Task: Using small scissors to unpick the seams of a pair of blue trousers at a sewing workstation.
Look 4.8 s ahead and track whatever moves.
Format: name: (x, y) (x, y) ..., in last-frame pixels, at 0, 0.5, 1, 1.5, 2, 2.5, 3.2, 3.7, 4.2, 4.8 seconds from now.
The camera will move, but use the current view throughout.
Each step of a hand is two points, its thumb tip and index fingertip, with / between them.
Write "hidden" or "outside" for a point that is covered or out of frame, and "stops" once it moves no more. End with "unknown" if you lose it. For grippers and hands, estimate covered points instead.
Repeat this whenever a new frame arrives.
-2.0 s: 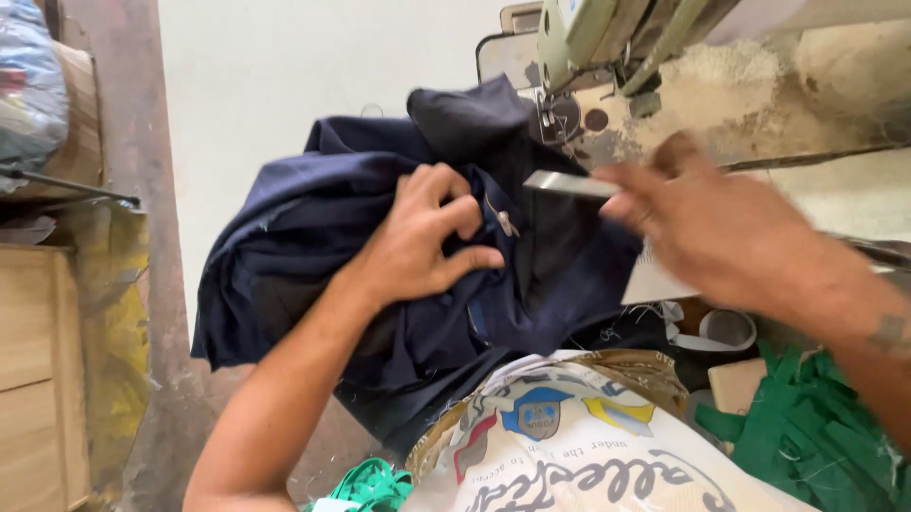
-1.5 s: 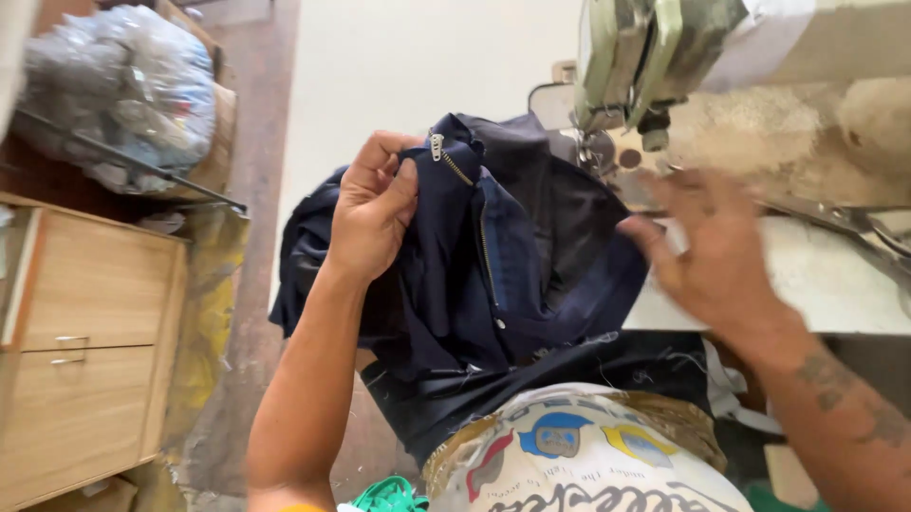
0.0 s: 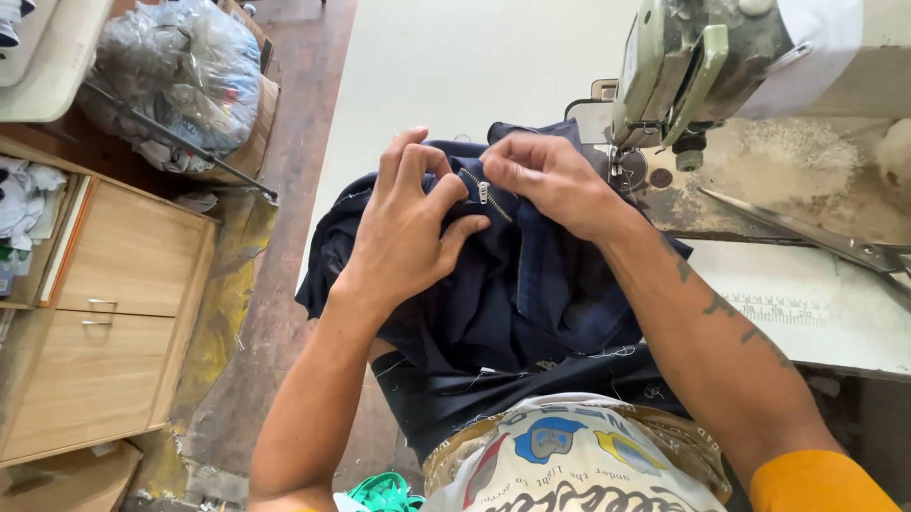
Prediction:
left hand: (486, 211)/(459, 202) (488, 207)/(464, 212) (509, 217)/(485, 232) (469, 213)/(469, 212) (495, 208)/(481, 189) (490, 210)/(481, 209) (481, 220)/(471, 223) (497, 223)/(491, 214) (485, 221)/(491, 226) (505, 242)/(476, 246)
right hand: (482, 162)/(483, 174) (480, 166)/(479, 183) (485, 178)/(487, 195) (485, 185)/(489, 190) (490, 172)/(497, 179) (496, 179)/(491, 188) (487, 178)/(503, 203) (496, 194)/(501, 201) (491, 194)/(494, 207) (488, 223)/(495, 223)

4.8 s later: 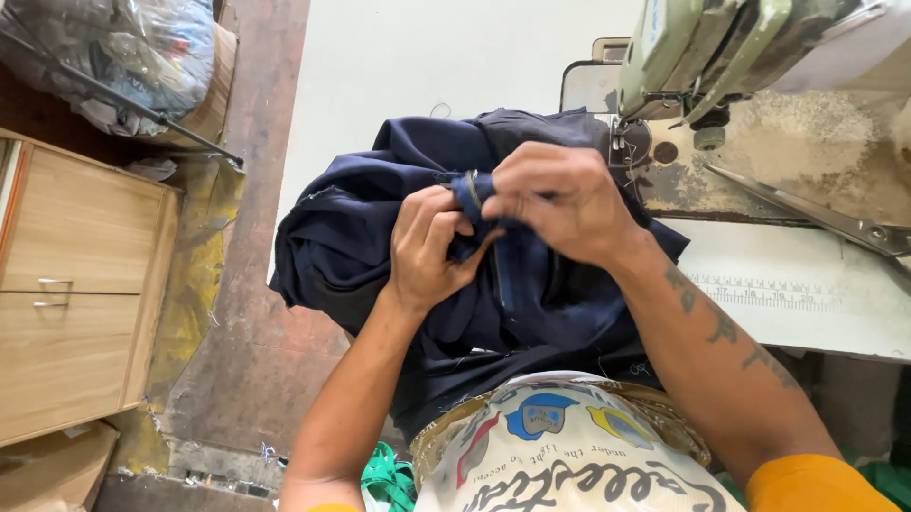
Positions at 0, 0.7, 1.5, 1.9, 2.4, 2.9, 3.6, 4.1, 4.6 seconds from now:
navy blue trousers: (470, 235) (465, 231) (468, 233) (458, 233) (465, 238) (459, 252) (463, 160) (465, 196) (462, 187)
left hand: (500, 227)/(468, 231) (458, 231)/(458, 246) (488, 233)/(486, 234) (465, 220)/(439, 202) (487, 280)/(448, 233) (432, 153)/(395, 129) (522, 24)/(515, 1) (483, 129)/(474, 110) (511, 183)/(483, 124)
right hand: (483, 208)/(491, 207) (513, 295)/(484, 289) (507, 175)/(520, 186) (536, 212)/(558, 187) (520, 212)/(516, 176) (481, 183)/(480, 146) (536, 104)/(558, 67) (517, 174)/(511, 160) (546, 188)/(531, 179)

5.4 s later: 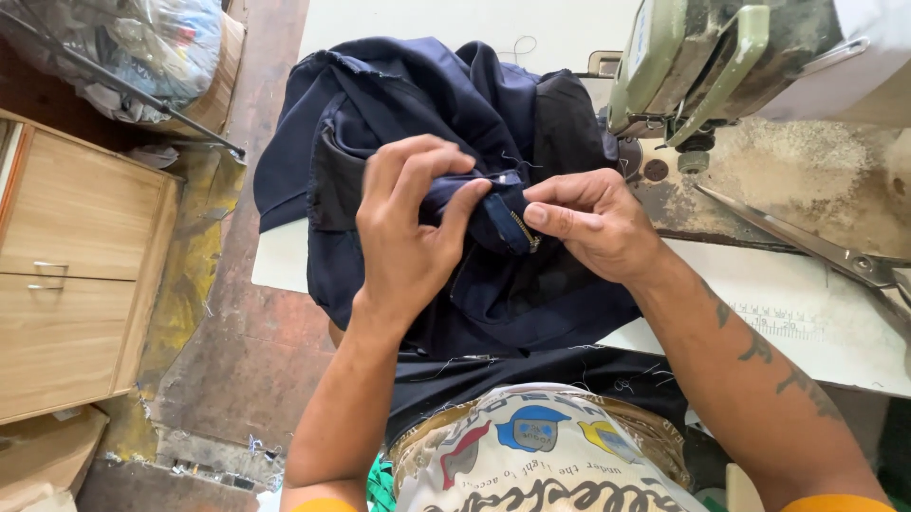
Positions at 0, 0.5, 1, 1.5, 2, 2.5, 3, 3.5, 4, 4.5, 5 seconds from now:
navy blue trousers: (448, 199) (445, 198) (450, 211) (448, 210) (453, 206) (459, 205) (440, 204) (450, 208) (464, 220) (459, 215) (447, 202)
large metal shears: (858, 265) (858, 265) (858, 265) (858, 265) (855, 268) (660, 284) (654, 277) (651, 256) (904, 280) (865, 255) (865, 255)
left hand: (480, 179)/(470, 178) (508, 183)/(490, 175) (509, 63)/(494, 76) (516, 141)/(507, 140) (585, 292)/(564, 250) (577, 309)/(580, 280) (540, 320)/(545, 266) (545, 298)/(536, 245) (499, 86)/(469, 54) (502, 63)/(477, 41) (491, 89)/(479, 79)
right hand: (529, 215)/(512, 206) (515, 208)/(500, 181) (525, 211)/(513, 163) (537, 240)/(540, 182) (778, 247)/(815, 239) (590, 286)/(599, 287) (595, 255)/(591, 270) (610, 268)/(618, 242) (759, 231)/(757, 187) (513, 187)/(526, 151) (515, 169)/(539, 128)

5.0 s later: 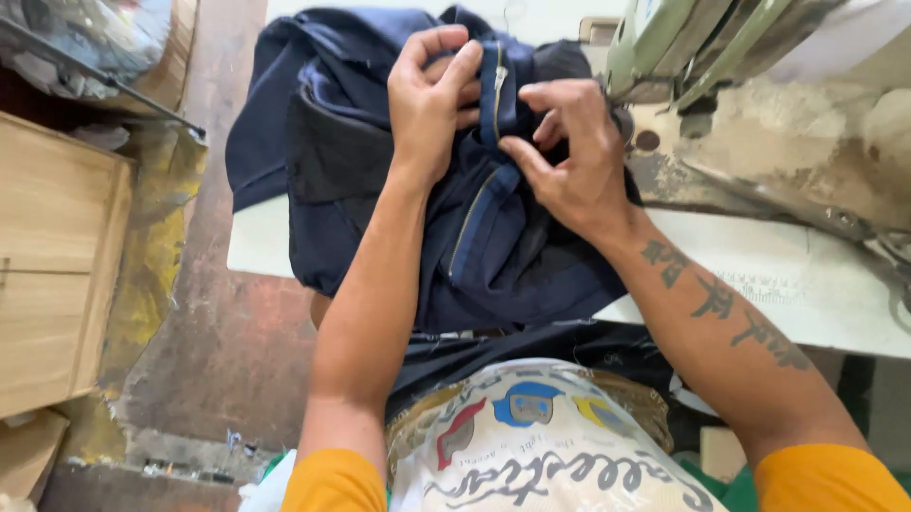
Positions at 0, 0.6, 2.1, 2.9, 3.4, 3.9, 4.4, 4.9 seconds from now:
left hand: (479, 49)/(465, 40) (501, 112)/(497, 34) (495, 158)/(493, 40) (496, 154)/(502, 60) (501, 150)/(514, 87) (504, 148)/(513, 65) (501, 142)/(495, 40) (498, 137)/(488, 42)
right hand: (505, 136)/(532, 91) (503, 120)/(528, 97) (532, 97)/(533, 90) (528, 102)/(527, 96) (522, 104)/(525, 104) (524, 102)/(520, 94) stops

